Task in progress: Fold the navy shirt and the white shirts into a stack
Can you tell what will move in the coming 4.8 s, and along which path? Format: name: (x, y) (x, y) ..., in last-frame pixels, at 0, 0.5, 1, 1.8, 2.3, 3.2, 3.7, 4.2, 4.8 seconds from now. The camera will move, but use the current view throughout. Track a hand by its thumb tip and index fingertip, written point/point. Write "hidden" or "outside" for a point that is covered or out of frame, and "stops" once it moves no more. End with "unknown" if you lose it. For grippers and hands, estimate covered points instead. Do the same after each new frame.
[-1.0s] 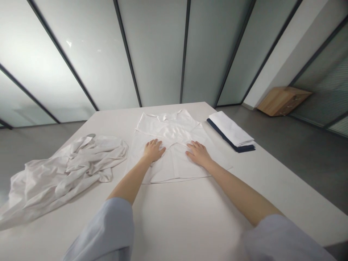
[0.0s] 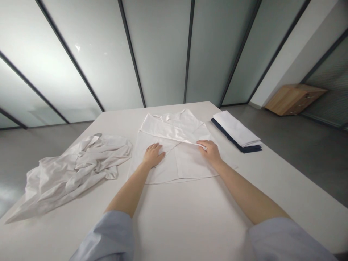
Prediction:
white shirt: (176, 145) (175, 145) (176, 145) (176, 139) (176, 139) (174, 138) (178, 141) (175, 140) (175, 143)
left hand: (164, 153)/(162, 146) (164, 153)/(162, 146) (162, 150)/(159, 151) (166, 152)/(166, 149) (179, 166)/(178, 164) (144, 165)/(152, 160) (135, 165)/(139, 166) (132, 123)/(130, 125) (165, 149)/(159, 143)
right hand: (200, 146)/(195, 144) (194, 149)/(193, 148) (187, 156)/(187, 150) (186, 159)/(185, 159) (185, 159)/(185, 159) (212, 157)/(201, 154) (231, 155)/(222, 152) (216, 116)/(218, 119) (187, 147)/(189, 141)

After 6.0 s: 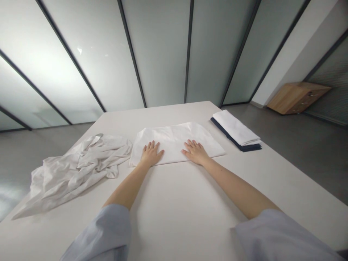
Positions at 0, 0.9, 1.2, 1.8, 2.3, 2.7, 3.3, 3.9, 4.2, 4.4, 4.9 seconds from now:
white shirt: (176, 144) (173, 151) (171, 150) (177, 156) (176, 159) (175, 160) (175, 160) (174, 157) (171, 134) (173, 116) (173, 141)
left hand: (162, 151)/(158, 143) (161, 164)/(160, 153) (166, 166)/(162, 154) (159, 147)/(152, 145) (158, 146)/(155, 142) (154, 143)/(149, 134) (156, 151)/(155, 141) (150, 142)/(150, 140) (147, 118)/(146, 115) (145, 111)/(146, 106) (151, 158)/(155, 152)
right hand: (183, 150)/(185, 143) (182, 157)/(183, 148) (181, 157)/(180, 148) (194, 141)/(196, 141) (194, 142)/(194, 140) (194, 141)/(194, 136) (194, 149)/(188, 140) (198, 137)/(197, 136) (197, 113)/(198, 111) (200, 106)/(197, 101) (198, 156)/(191, 149)

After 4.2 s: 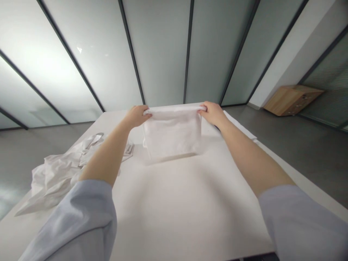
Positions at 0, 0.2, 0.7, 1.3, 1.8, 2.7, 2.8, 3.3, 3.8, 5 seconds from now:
white shirt: (173, 132) (175, 114) (175, 139) (174, 139) (175, 140) (174, 140) (174, 141) (174, 146) stops
left hand: (150, 115)/(149, 113) (149, 108)/(149, 104) (152, 156)/(157, 150) (151, 155)/(155, 146) (154, 154)/(157, 149) (154, 146)/(153, 146) (153, 145)/(152, 146) (152, 145)/(150, 144) (163, 154)/(159, 142) (152, 147)/(147, 139)
right hand: (199, 111)/(199, 110) (201, 105)/(199, 100) (199, 154)/(192, 147) (195, 153)/(192, 145) (195, 154)/(192, 147) (195, 145)/(194, 144) (196, 142)/(194, 143) (195, 143)/(197, 145) (192, 147)/(189, 143) (175, 140)/(179, 139)

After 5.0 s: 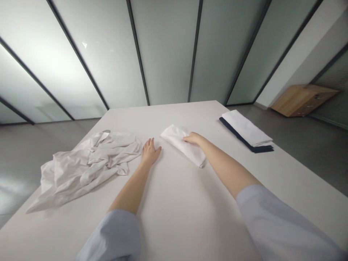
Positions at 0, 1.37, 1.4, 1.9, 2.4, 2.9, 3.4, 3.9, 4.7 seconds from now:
white shirt: (183, 144) (254, 125) (255, 123) (245, 127) (251, 128) stops
left hand: (159, 147)/(154, 138) (158, 148)/(153, 139) (158, 148)/(153, 139) (158, 148)/(151, 139) (160, 149)/(157, 143) stops
right hand: (183, 140)/(186, 139) (260, 116)/(263, 120) (261, 113)/(264, 118) (248, 122)/(255, 119) (210, 138)/(208, 132) (198, 148)/(196, 144) stops

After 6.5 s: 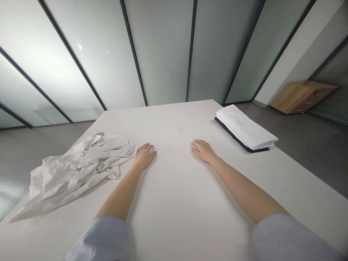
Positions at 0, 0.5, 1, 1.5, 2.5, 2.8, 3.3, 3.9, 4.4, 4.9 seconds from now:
white shirt: (91, 157) (91, 157) (91, 157) (90, 159) (173, 143) (169, 144) (173, 151) (176, 155) (178, 161) (182, 156)
left hand: (154, 152)/(153, 146) (154, 152)/(153, 146) (152, 153)/(151, 147) (109, 154)/(108, 152) (169, 138)/(164, 130) (169, 152)/(166, 145) (166, 150)/(167, 151) (163, 146)/(163, 153) (169, 155)/(171, 149) (166, 152)/(165, 144)
right hand: (192, 149)/(190, 145) (193, 149)/(191, 145) (193, 148)/(191, 144) (192, 149)/(190, 145) (202, 140)/(201, 137) (196, 144)/(194, 138) (193, 147)/(194, 139) (193, 148)/(191, 146) (191, 148)/(192, 147) (215, 135)/(216, 135)

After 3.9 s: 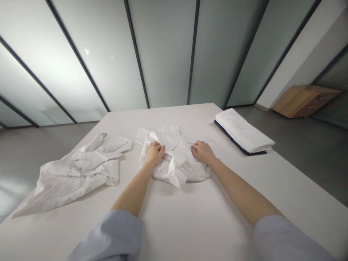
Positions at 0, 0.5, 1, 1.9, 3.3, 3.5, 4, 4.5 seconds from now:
white shirt: (175, 157) (177, 163) (181, 158) (178, 160) (184, 163) (182, 163) (184, 160) (180, 159)
left hand: (163, 147)/(163, 154) (168, 156)/(171, 151) (166, 153)/(165, 146) (166, 152)/(163, 144) (162, 150)/(158, 145) (160, 148)/(158, 142) (169, 150)/(164, 151) (153, 143)/(155, 149)
right hand: (192, 150)/(190, 149) (190, 150)/(192, 149) (214, 138)/(214, 138) (192, 150)/(197, 154) (201, 141)/(201, 136) (191, 148)/(192, 138) (212, 137)/(210, 140) (211, 136)/(209, 142)

